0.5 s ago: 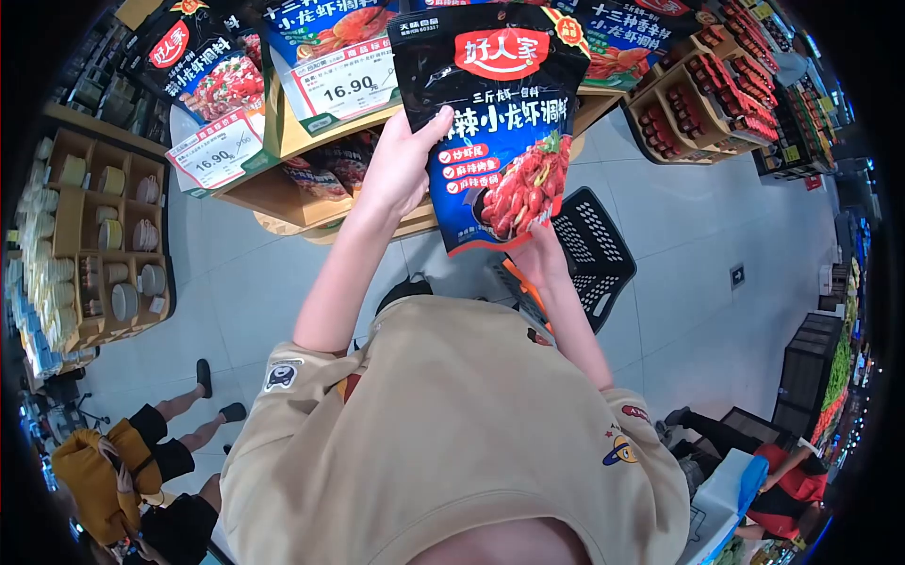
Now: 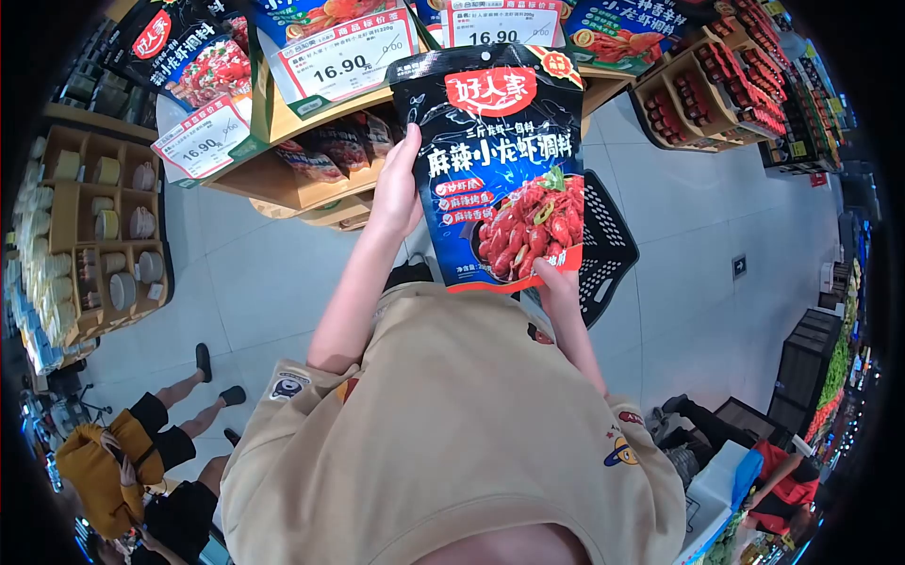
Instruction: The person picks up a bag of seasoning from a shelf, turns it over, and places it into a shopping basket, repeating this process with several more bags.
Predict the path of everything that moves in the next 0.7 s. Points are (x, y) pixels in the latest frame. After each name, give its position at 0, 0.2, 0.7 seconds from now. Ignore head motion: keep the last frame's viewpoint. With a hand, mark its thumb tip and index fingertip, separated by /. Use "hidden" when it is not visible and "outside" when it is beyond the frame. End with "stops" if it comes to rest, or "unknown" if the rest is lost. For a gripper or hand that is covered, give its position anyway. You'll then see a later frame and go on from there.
right hand: (534, 263)/(551, 217) (527, 271)/(546, 223) (522, 273)/(533, 229)

